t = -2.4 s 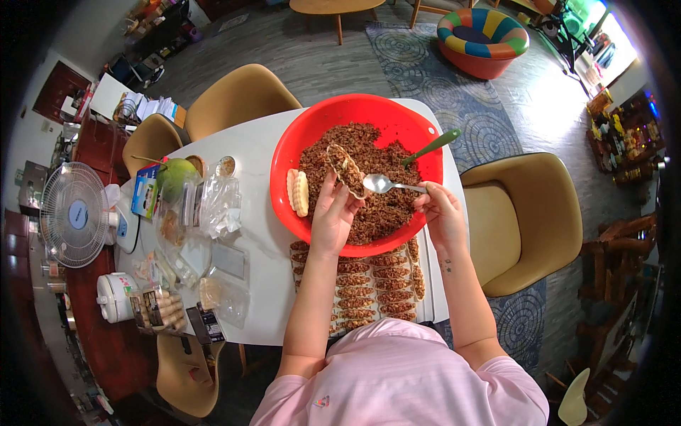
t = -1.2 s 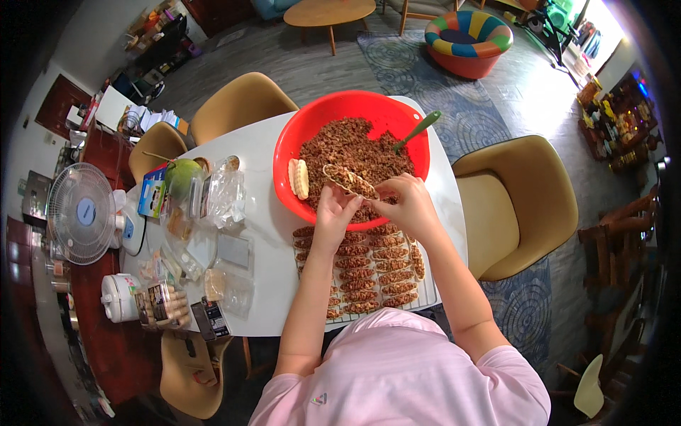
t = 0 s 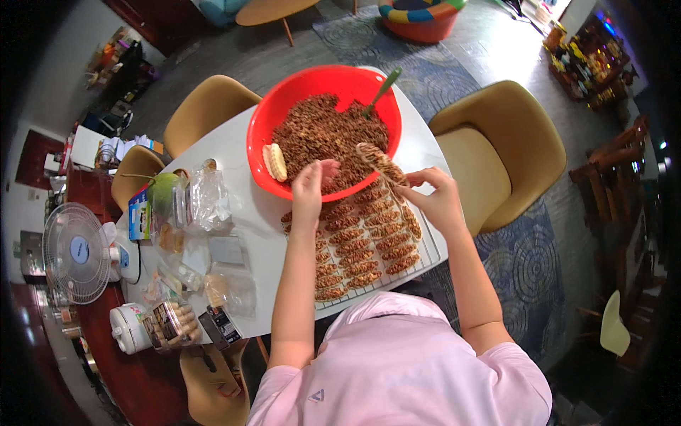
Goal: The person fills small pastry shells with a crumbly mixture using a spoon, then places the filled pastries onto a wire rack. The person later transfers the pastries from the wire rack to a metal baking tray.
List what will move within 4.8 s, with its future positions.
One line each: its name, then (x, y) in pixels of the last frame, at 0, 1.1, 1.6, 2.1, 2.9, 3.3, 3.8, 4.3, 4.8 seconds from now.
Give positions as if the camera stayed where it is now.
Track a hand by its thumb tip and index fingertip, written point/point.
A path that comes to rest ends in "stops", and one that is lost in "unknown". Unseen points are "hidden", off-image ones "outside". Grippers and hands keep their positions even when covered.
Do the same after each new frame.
filled boat-shaped pastry: (381, 163) (426, 259) (427, 246) stops
left hand: (317, 163)/(329, 162) (309, 158)/(304, 166) (313, 159)/(305, 162) (317, 160)/(310, 164) (321, 157)/(315, 169) (322, 159)/(316, 169) (322, 156)/(319, 162) (295, 170)/(282, 155) (317, 212)/(355, 194)
right hand: (402, 190)/(410, 180) (430, 277)/(437, 275) (424, 267)/(433, 266) (422, 269)/(432, 267) (425, 269)/(434, 268) (420, 271)/(431, 271) (427, 268)/(437, 268) (393, 179)/(396, 181) (360, 137)/(363, 137)

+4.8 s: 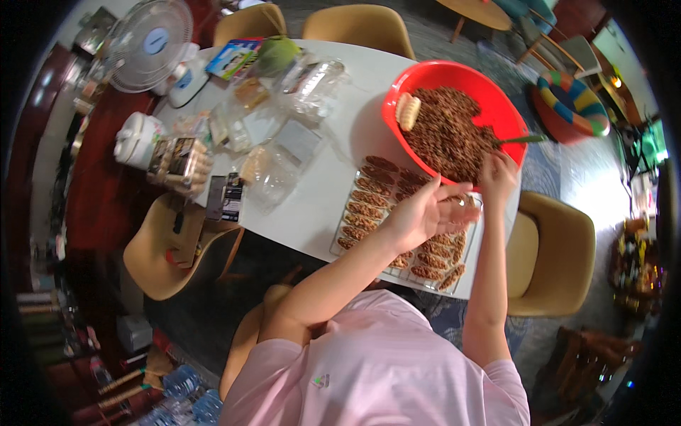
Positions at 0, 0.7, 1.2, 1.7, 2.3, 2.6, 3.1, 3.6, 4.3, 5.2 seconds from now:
left hand: (438, 176)/(470, 190) (277, 279)/(270, 274) (232, 242)/(234, 250) (137, 195)/(136, 184) (61, 293)/(55, 278) (65, 332)/(63, 323) (87, 329)/(81, 324) (114, 341)/(111, 347) (73, 249)/(68, 248) (78, 153)/(75, 149)
right hand: (490, 155)/(490, 157) (363, 242)/(362, 220) (275, 220)/(284, 213) (218, 211)/(224, 205) (159, 261)/(159, 253) (144, 299)/(146, 291) (138, 296)/(141, 288) (104, 300)/(106, 295) (99, 241)/(102, 237) (96, 164)/(99, 163)

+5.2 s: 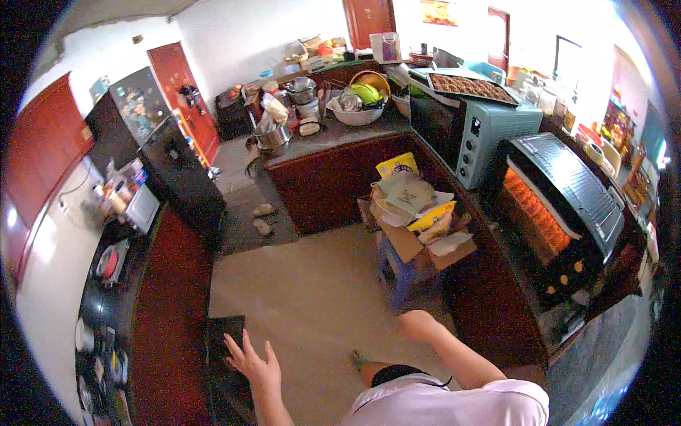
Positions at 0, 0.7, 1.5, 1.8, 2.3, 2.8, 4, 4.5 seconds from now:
left hand: (266, 347)/(242, 335) (192, 262)/(185, 261) (194, 165)/(192, 164) (203, 140)/(201, 138) (200, 120)/(197, 118) (195, 135)/(193, 137) (206, 135)/(207, 137) (209, 144)/(205, 148)
right hand: (399, 333)/(404, 327) (234, 244)/(238, 242) (213, 158)/(215, 158) (225, 146)/(230, 145) (237, 124)/(240, 124) (185, 104)/(185, 101) unknown

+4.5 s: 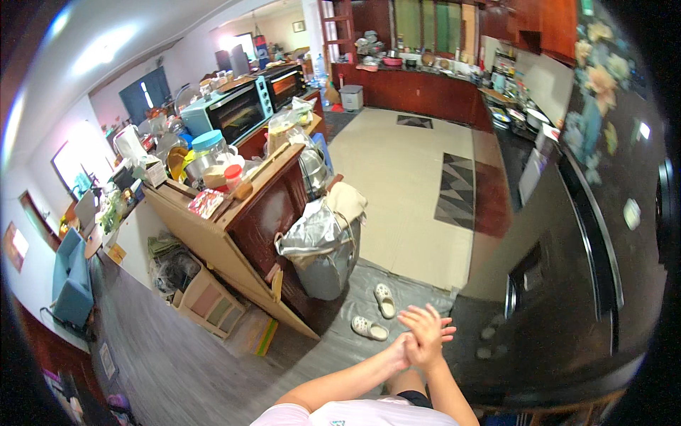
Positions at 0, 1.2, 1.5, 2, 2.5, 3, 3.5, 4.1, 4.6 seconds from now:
left hand: (427, 324)/(445, 321) (418, 119)/(418, 117) (423, 110)/(424, 109) (433, 99)/(433, 99) (466, 94)/(467, 94) (481, 98)/(482, 102) (486, 103)/(486, 107) stops
right hand: (408, 334)/(407, 318) (475, 151)/(474, 153) (468, 143)/(470, 146) (463, 117)/(466, 118) (488, 116)/(489, 118) (510, 109)/(514, 112) (513, 113)/(514, 119) (512, 120)/(513, 123) (504, 115)/(505, 116)

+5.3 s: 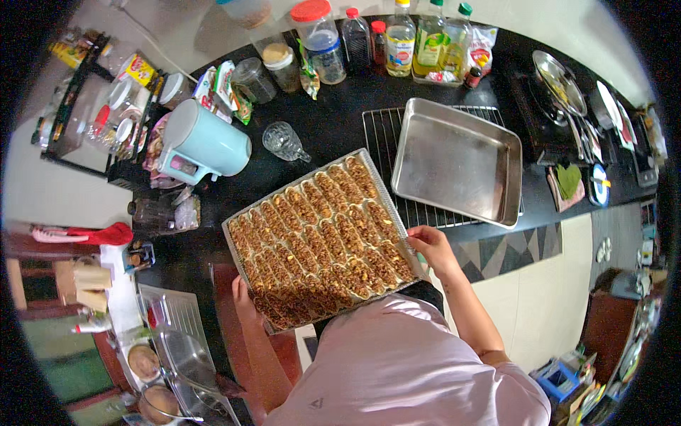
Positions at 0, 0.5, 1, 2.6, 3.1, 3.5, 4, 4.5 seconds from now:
stainless steel baking tray: (458, 162) (458, 162) (463, 164) (468, 192) stops
baked boat-shaped pastry: hidden hidden hidden (397, 257) (400, 254) (400, 261) (403, 258) (345, 264)
left hand: (241, 280)/(246, 274) (248, 273)/(252, 268) (250, 269)/(253, 264) (253, 266)/(254, 263) (254, 266)/(254, 262) (255, 267)/(252, 261) (288, 252)/(280, 236) (345, 280)/(342, 238)
right hand: (408, 240)/(407, 236) (411, 240)/(411, 236) (474, 212)/(469, 225) (403, 283)/(416, 264) (405, 275)/(419, 263) (403, 279)/(419, 270) (408, 281)/(421, 272) (360, 293)/(377, 274)

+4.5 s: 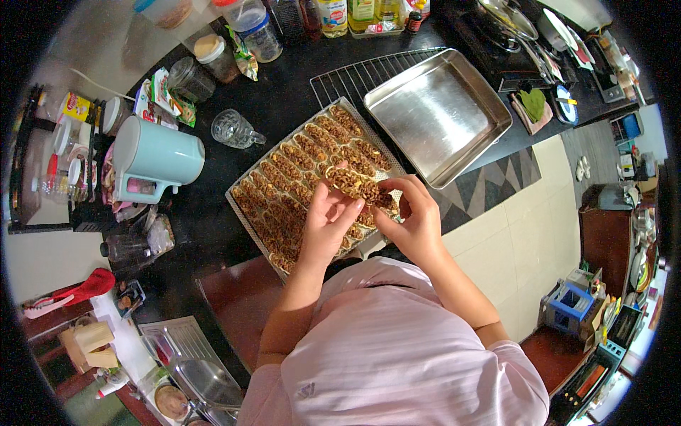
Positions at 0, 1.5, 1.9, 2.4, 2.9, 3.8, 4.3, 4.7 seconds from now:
baked boat-shaped pastry: (356, 186) (396, 116) (387, 116) stops
baked boat-shaped pastry: (380, 194) (380, 194) (380, 194) (380, 194) (386, 190) (414, 113) (395, 109) (395, 111)
left hand: (361, 201)/(345, 165) (313, 182)/(310, 164) (257, 224)/(257, 213) (254, 238)/(252, 230) (257, 235)/(255, 227) (269, 223)/(267, 216) (271, 229)/(267, 222) (286, 219)/(282, 211)
right hand: (378, 210)/(388, 188) (407, 135)/(413, 126) (395, 131)/(401, 124) (392, 191)/(396, 173) (391, 205)/(397, 185) (417, 128)/(424, 118) (400, 119)/(405, 111) (384, 198)/(388, 178)

